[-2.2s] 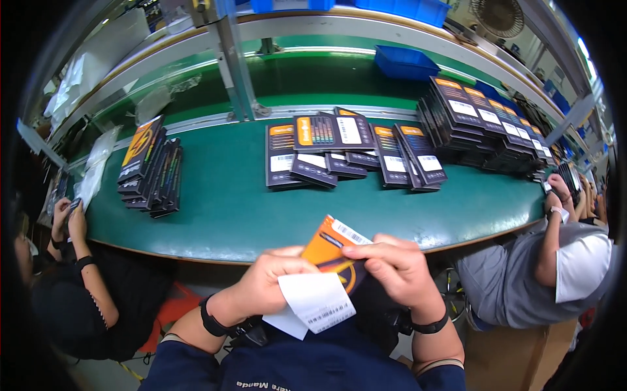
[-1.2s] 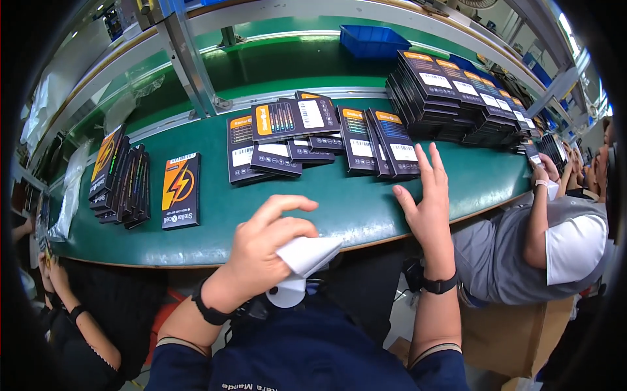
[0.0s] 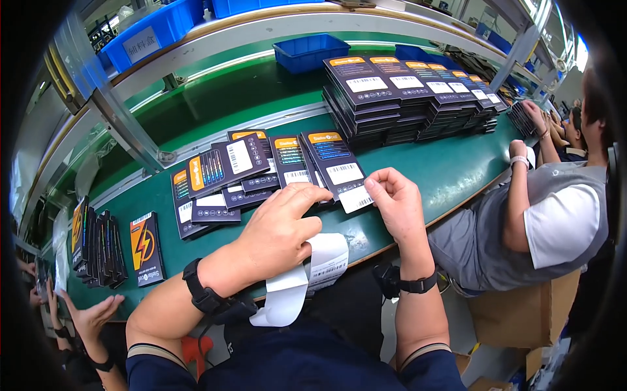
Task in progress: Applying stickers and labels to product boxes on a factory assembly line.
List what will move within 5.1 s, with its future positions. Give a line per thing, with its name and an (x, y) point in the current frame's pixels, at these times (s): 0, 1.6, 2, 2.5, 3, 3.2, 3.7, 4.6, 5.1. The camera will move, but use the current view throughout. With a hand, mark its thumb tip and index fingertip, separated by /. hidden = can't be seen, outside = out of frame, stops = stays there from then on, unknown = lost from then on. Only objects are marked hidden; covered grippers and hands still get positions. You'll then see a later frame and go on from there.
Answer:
black and orange product box: (336, 164) (336, 170) (322, 249) (258, 314) (194, 280) (131, 237) (132, 242) stops
white strip of barcode labels: (312, 269) (318, 268) (268, 304) (263, 353) (226, 332) (176, 287) (189, 296) (276, 291) (301, 275)
white barcode sticker: (356, 198) (352, 205) (373, 275) (274, 270) (196, 256) (128, 214) stops
left hand: (304, 237)/(299, 234) (309, 241)/(307, 242) (290, 257)/(294, 245) (275, 345)/(274, 334) (215, 309)/(219, 304) (154, 258)/(157, 257) (177, 278)/(168, 276) (284, 278)/(263, 281) (299, 246)/(294, 244)
right hand: (366, 181)/(367, 184) (359, 191)/(367, 192) (385, 231)/(359, 222) (283, 296)/(266, 262) (239, 272)/(223, 263) (251, 254)/(243, 255) (214, 291)/(197, 259) (295, 274)/(298, 263) (369, 188)/(370, 190)

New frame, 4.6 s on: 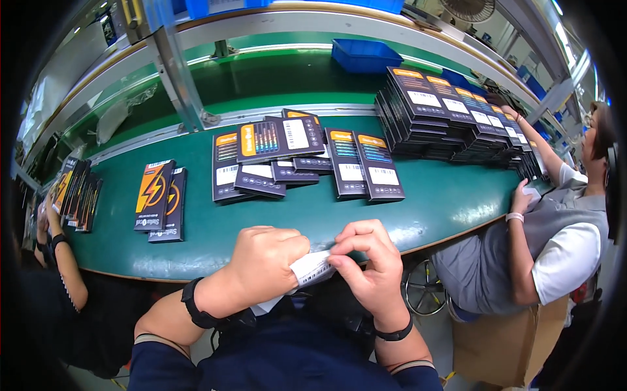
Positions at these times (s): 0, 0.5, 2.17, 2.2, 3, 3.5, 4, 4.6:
black and orange product box: (378, 167) (378, 167) (360, 174) (360, 174) (357, 256) (292, 277) (158, 181) (160, 182)
black and orange product box: (346, 163) (346, 163) (346, 163) (346, 163) (346, 163) (346, 163) (359, 166) (359, 188)
white strip of barcode labels: (306, 271) (329, 261) (325, 266) (325, 268) (308, 296) (281, 315) (173, 231) (174, 240)
white barcode sticker: hidden (391, 205) (378, 211) (377, 210) hidden hidden (152, 159) (152, 158)
left hand: (314, 260)/(294, 259) (332, 233)/(330, 230) (333, 258)/(333, 250) (333, 259)/(332, 252) (327, 283)/(323, 271) (284, 301)/(284, 294) (149, 191)/(155, 191) (159, 198)/(157, 199)
right hand: (329, 257)/(337, 246) (404, 193)/(404, 195) (375, 204)/(385, 181) (375, 203)/(384, 181) (392, 279)/(387, 219) (307, 276)/(293, 233) (355, 203)/(363, 174) (360, 232)/(367, 197)

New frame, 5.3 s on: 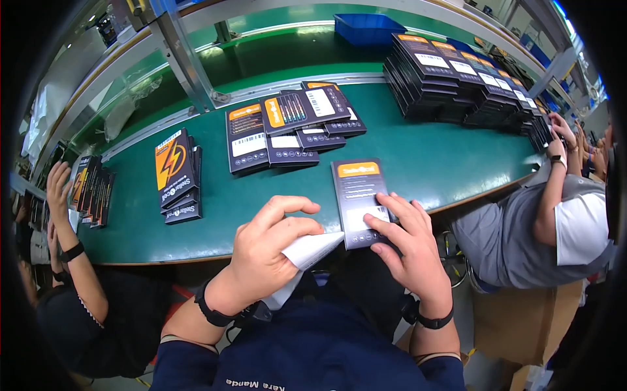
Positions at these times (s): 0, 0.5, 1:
white strip of barcode labels: (308, 253) (325, 263) (328, 275)
left hand: (322, 245)/(316, 229) (336, 254)/(325, 247) (330, 267)/(324, 261)
right hand: (376, 246)/(370, 219) (351, 252)/(357, 241) (394, 223)/(397, 223)

